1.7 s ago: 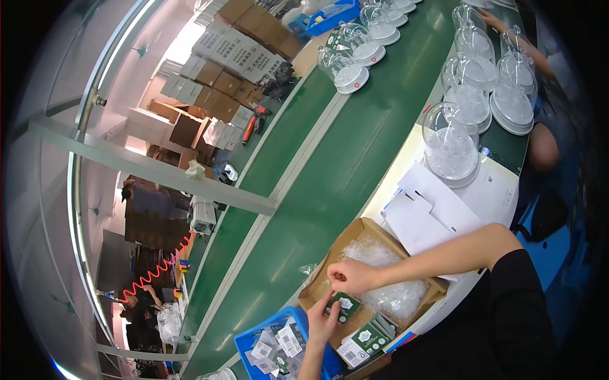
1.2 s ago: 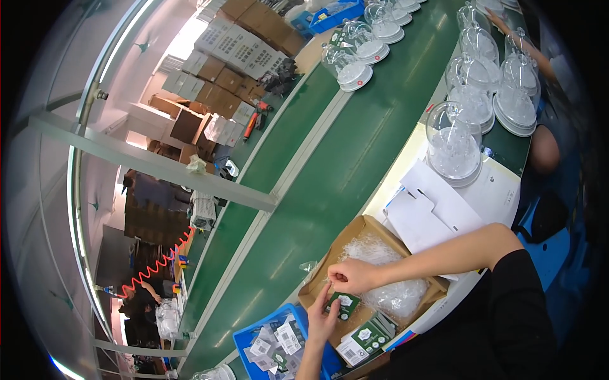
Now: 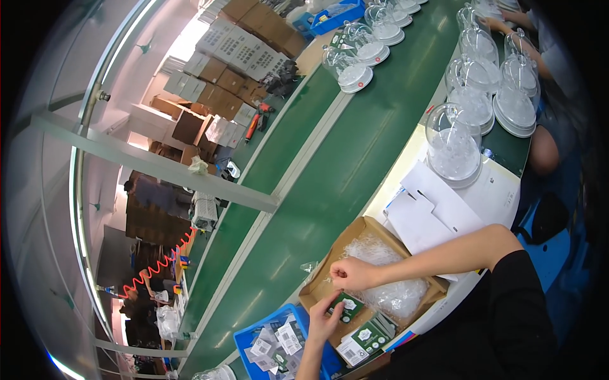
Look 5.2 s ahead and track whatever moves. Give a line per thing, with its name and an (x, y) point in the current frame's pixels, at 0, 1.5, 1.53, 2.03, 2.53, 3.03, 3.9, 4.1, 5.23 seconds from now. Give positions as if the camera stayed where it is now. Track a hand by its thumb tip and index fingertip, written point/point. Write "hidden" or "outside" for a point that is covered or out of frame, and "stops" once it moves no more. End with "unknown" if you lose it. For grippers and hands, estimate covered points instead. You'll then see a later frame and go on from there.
left hand: (343, 304)/(339, 292) (338, 300)/(330, 284) (338, 300)/(329, 284) (336, 299)/(330, 285) (339, 301)/(334, 288) (341, 304)/(336, 290) (338, 300)/(328, 282) (338, 300)/(332, 285) (339, 302)/(334, 287)

